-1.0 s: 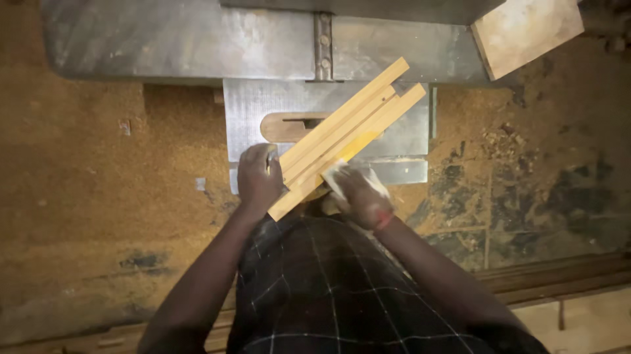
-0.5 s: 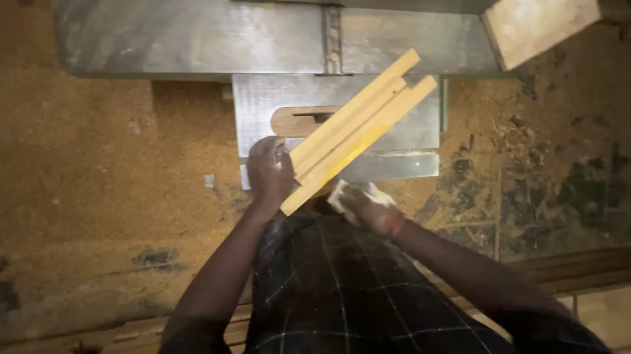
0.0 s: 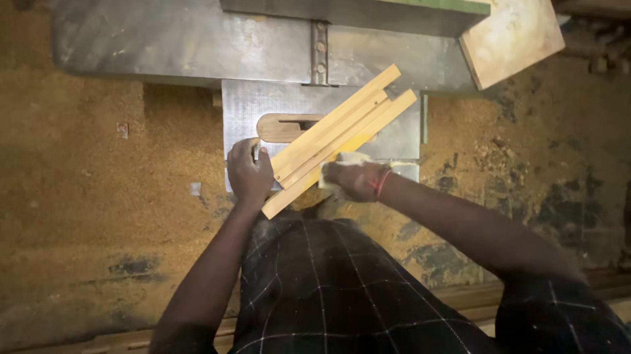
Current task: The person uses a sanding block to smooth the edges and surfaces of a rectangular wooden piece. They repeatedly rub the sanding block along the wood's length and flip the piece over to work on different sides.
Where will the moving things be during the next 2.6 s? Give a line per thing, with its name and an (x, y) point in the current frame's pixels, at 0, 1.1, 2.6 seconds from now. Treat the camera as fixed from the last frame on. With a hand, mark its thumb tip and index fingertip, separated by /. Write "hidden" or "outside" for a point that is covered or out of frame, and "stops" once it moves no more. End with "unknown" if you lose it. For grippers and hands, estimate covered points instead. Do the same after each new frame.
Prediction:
small whitish sanding block: (333, 173) (405, 201) (385, 125)
left hand: (264, 150)/(256, 141) (381, 127)/(392, 83) (362, 221)/(367, 195)
right hand: (342, 186)/(324, 172) (404, 210)/(405, 196) (402, 138)/(389, 139)

